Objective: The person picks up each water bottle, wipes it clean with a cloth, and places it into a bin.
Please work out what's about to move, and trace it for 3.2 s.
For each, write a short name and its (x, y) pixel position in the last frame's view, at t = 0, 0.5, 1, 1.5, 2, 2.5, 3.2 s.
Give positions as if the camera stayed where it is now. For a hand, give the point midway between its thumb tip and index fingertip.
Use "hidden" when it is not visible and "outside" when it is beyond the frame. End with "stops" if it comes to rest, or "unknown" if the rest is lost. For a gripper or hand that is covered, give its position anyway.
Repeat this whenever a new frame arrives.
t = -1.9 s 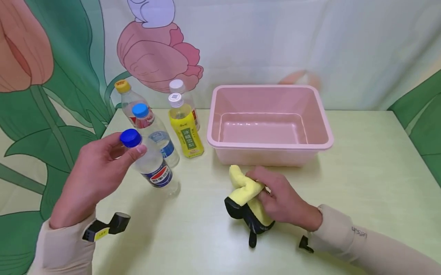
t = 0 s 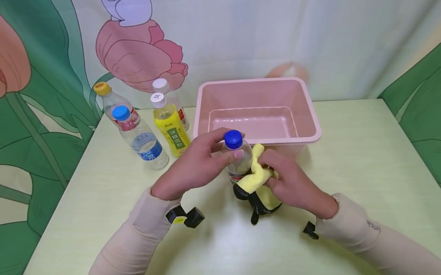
yellow cloth with black trim: (258, 183) (264, 165) (256, 185) (267, 185) (256, 189) (270, 182) (267, 195)
Pepsi bottle with dark blue cap: (238, 163) (239, 165) (239, 163) (241, 168) (236, 170) (240, 174) (242, 168)
left hand: (237, 145) (243, 146) (239, 146) (237, 147) (240, 153) stops
right hand: (254, 170) (258, 154) (254, 173) (260, 172) (255, 174) (259, 172) (261, 180)

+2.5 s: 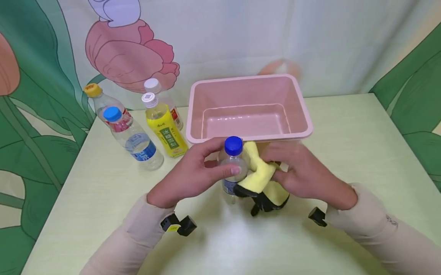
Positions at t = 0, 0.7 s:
yellow cloth with black trim: (262, 179) (261, 191)

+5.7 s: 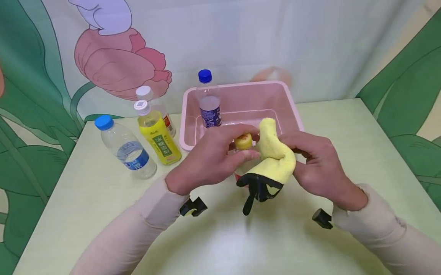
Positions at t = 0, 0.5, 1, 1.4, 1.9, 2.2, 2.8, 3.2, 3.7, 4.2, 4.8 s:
yellow cloth with black trim: (269, 164) (269, 171) (272, 205) (264, 182) (264, 195) (261, 188) (264, 199) (268, 204) (269, 204) (270, 204) (273, 206)
red-label bottle with yellow cap: (243, 167) (249, 159) (252, 174) (243, 167) (246, 181) (245, 178) (239, 156) (243, 92) (240, 95) (240, 106) (238, 106)
left hand: (251, 146) (251, 144) (250, 154) (251, 152) (244, 159) (246, 163) (227, 133) (233, 70) (236, 79) (238, 87) (211, 72)
right hand: (264, 152) (266, 158) (263, 181) (266, 169) (259, 180) (264, 174) (257, 183) (265, 188) stops

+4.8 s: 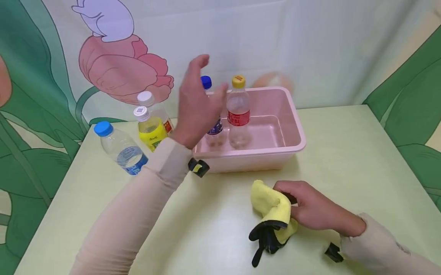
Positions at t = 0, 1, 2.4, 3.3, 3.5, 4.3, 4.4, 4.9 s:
yellow cloth with black trim: (273, 216) (276, 206) (253, 192) (260, 187) (260, 198) (259, 186) (256, 191) (258, 189)
yellow-label bottle with white cap: (152, 133) (166, 168) (240, 175) (242, 182) (242, 187) (238, 181) stops
left hand: (211, 78) (158, 132) (241, 155) (245, 165) (243, 168) (242, 164) (242, 167) (238, 167)
right hand: (267, 200) (268, 192) (256, 181) (257, 177) (256, 186) (259, 175) (256, 180) (259, 185)

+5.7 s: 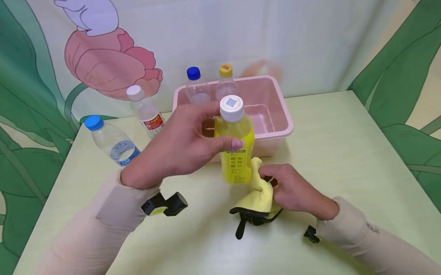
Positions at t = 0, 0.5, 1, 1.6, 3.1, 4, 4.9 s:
yellow cloth with black trim: (257, 197) (258, 203) (260, 203) (260, 204) (258, 207) (257, 209) (261, 201)
yellow-label bottle with white cap: (235, 143) (251, 97) (256, 84) (261, 94) (257, 106) stops
clear bottle with white cap: (149, 115) (149, 115) (149, 115) (149, 115) (149, 115) (151, 118) (144, 126)
left hand: (236, 133) (250, 88) (255, 74) (258, 84) (238, 55) (149, 100) (149, 106)
right hand: (258, 184) (259, 188) (261, 188) (259, 188) (254, 192) (251, 195) (255, 189)

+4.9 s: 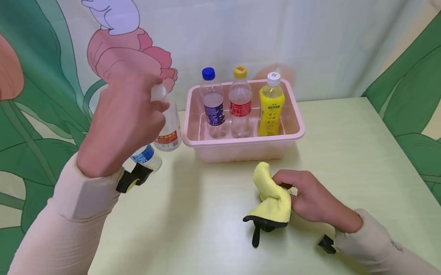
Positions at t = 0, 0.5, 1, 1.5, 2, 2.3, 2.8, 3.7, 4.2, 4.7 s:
yellow cloth with black trim: (271, 201) (261, 180) (260, 186) (268, 178) (274, 212) (269, 184) (273, 188) (274, 207) (277, 208) (277, 211)
clear bottle with white cap: (165, 122) (232, 168) (249, 167) (248, 170) (250, 179) (250, 175) (251, 185) (215, 105) (208, 108) (211, 122)
left hand: (167, 104) (229, 152) (250, 155) (246, 158) (252, 166) (251, 166) (254, 173) (210, 96) (207, 98) (213, 110)
right hand: (265, 188) (257, 170) (260, 173) (265, 171) (264, 183) (266, 173) (266, 176) (261, 191) (265, 190) (266, 193)

